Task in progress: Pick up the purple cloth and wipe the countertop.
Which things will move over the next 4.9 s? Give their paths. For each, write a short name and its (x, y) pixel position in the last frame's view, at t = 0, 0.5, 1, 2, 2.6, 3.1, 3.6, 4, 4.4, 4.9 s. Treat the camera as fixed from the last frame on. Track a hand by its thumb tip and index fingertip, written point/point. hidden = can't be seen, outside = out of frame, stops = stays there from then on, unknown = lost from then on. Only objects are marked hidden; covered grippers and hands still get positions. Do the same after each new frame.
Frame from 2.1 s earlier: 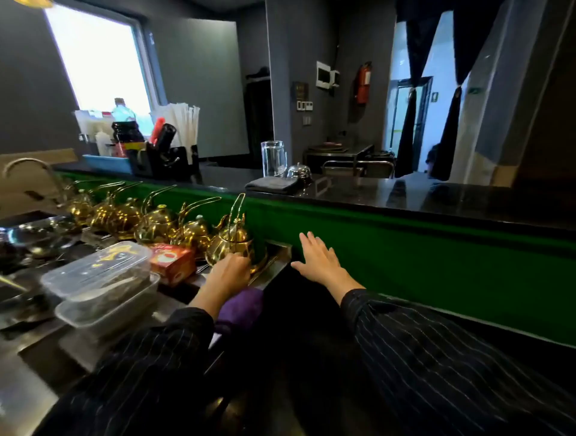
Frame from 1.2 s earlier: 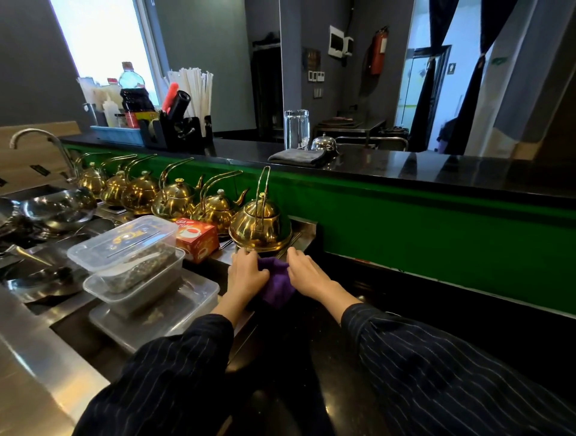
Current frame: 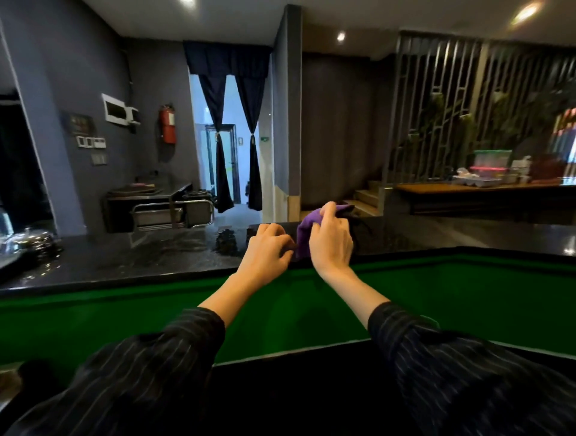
purple cloth: (311, 227) (306, 240) (328, 237) (256, 233) (237, 233) (231, 230) (223, 229) (194, 233) (172, 239) (145, 242)
left hand: (291, 252)/(290, 246) (276, 236)/(271, 224) (279, 239)/(271, 229) (256, 269)/(251, 240) (257, 267)/(253, 242) (195, 276)/(202, 247) (194, 277)/(200, 247) (193, 277)/(195, 249) (191, 275)/(184, 254) (188, 277)/(181, 253)
right hand: (322, 218)/(322, 214) (299, 224)/(323, 224) (318, 227)/(332, 226) (255, 237)/(255, 229) (238, 231)/(239, 235) (227, 228)/(228, 232) (222, 226)/(222, 229) (196, 230)/(184, 228) (168, 239)/(156, 236) (145, 243)/(132, 239)

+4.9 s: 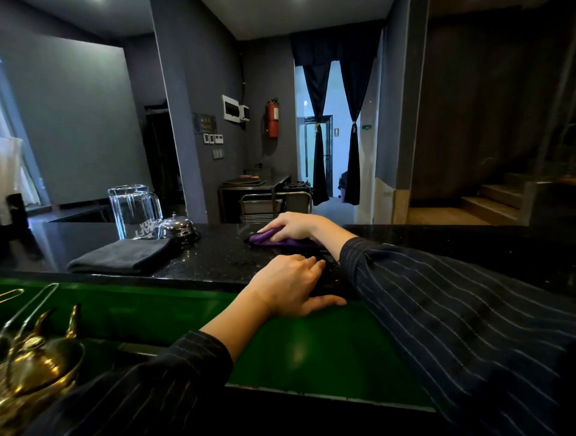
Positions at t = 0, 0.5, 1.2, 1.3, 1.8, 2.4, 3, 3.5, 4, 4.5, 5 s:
purple cloth: (277, 239) (275, 244) (392, 250) (407, 245) (382, 271) (394, 266) (450, 253) (443, 236) (394, 231) (335, 232) (284, 245)
left hand: (345, 299)/(321, 258) (345, 301)/(318, 267) (346, 297)/(326, 267) (345, 296)/(326, 267) (346, 299)/(326, 274) (348, 298)/(324, 271) (419, 271)/(384, 258) (470, 273)/(429, 250) (360, 284)/(344, 257) (300, 286)/(299, 255) (290, 286)/(297, 257)
right hand: (274, 239)/(260, 234) (284, 247)/(263, 241) (391, 247)/(372, 238) (408, 240)/(398, 231) (389, 270)/(369, 258) (400, 266)/(387, 253) (448, 255)/(428, 238) (427, 241)/(411, 232) (383, 235)/(371, 228) (341, 239)/(323, 235) (290, 252)/(271, 250)

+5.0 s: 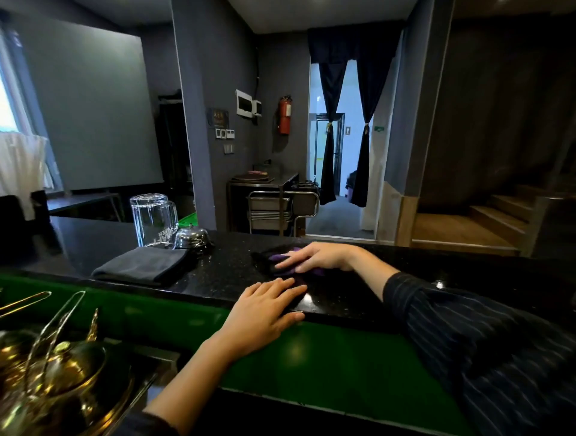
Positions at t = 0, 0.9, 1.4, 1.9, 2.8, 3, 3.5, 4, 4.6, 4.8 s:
purple cloth: (295, 263) (346, 276) (401, 293) (482, 311) (498, 286) (466, 280) (369, 252) (424, 255) (289, 270) (333, 273)
left hand: (302, 314)/(308, 280) (349, 315)/(355, 305) (342, 323)/(352, 310) (436, 364)/(461, 310) (448, 347)/(426, 301) (447, 352)/(429, 304) (442, 349)/(430, 306) (318, 340)/(315, 293) (299, 316)/(307, 291) (292, 320)/(308, 291)
right hand: (300, 271)/(282, 267) (347, 295)/(322, 286) (399, 311)/(372, 296) (481, 335)/(447, 315) (465, 282)/(455, 270) (465, 285)/(437, 276) (363, 262)/(353, 255) (417, 261)/(415, 246) (297, 279)/(274, 275) (335, 281)/(311, 275)

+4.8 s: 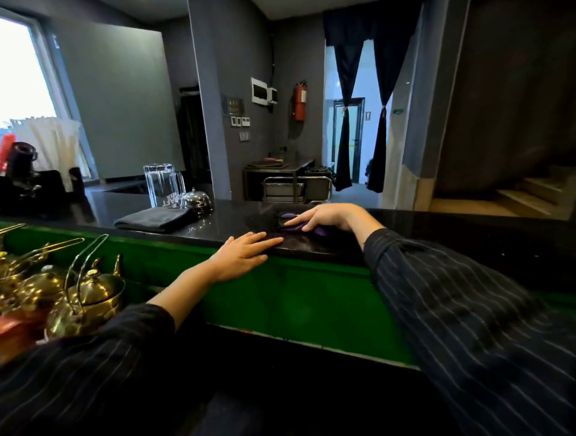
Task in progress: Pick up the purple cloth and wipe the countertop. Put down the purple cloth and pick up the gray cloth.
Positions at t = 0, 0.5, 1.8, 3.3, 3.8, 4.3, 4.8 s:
purple cloth: (308, 225) (278, 221) (146, 348) (96, 379) (98, 384) (115, 381) (119, 388)
left hand: (265, 255)/(281, 234) (206, 265)/(222, 229) (92, 358)/(93, 356) (34, 395)/(52, 379) (36, 395)/(62, 375) (64, 363)/(57, 363) (56, 328)/(62, 317)
right hand: (309, 231)/(290, 227) (253, 227)/(254, 224) (98, 366)/(117, 324) (34, 414)/(41, 392) (55, 373)/(73, 374) (69, 379)/(93, 362) (101, 317)/(112, 317)

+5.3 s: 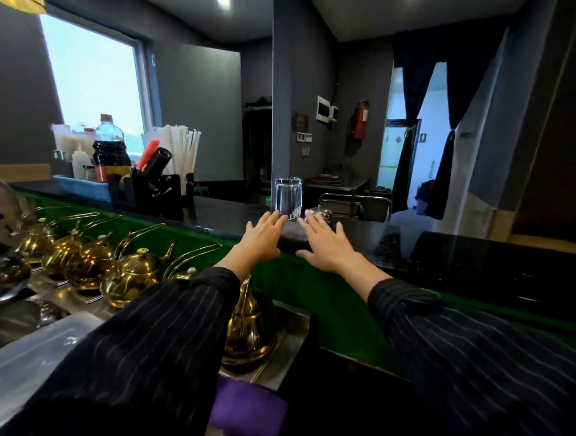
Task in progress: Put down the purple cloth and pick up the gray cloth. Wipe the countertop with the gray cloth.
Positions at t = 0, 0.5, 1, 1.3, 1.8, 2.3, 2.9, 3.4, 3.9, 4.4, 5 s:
gray cloth: (292, 232) (298, 235) (422, 238) outside outside outside outside outside outside outside outside
left hand: (276, 250)/(285, 212) (278, 238)/(287, 233) (400, 217)/(398, 211) outside outside outside outside outside outside outside outside
right hand: (297, 251)/(301, 216) (316, 251)/(312, 235) (452, 232)/(457, 233) outside outside outside outside outside outside outside outside

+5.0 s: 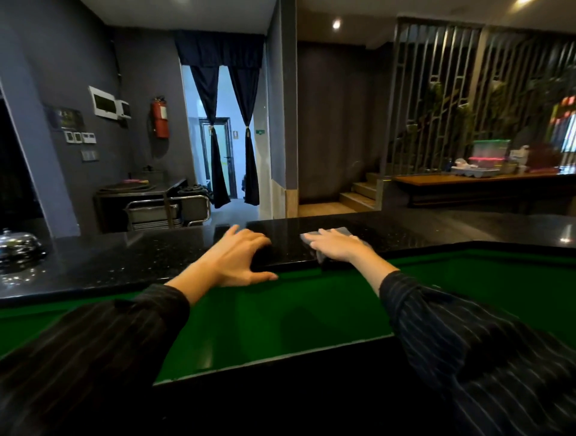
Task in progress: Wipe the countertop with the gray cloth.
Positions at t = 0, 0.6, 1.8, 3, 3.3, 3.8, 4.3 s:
gray cloth: (328, 243) (244, 254) (224, 232) (214, 236) (282, 229) (244, 246) (302, 244)
left hand: (277, 276)/(269, 244) (216, 272)/(210, 255) (218, 271)/(207, 258) (217, 273)/(210, 255) (217, 272)/(207, 251) (211, 276)/(201, 258) (138, 284)/(136, 259)
right hand: (312, 240)/(315, 231) (218, 264)/(207, 246) (195, 237)/(201, 233) (194, 241)/(192, 235) (267, 229)/(267, 222) (231, 250)/(225, 240) (276, 243)/(285, 232)

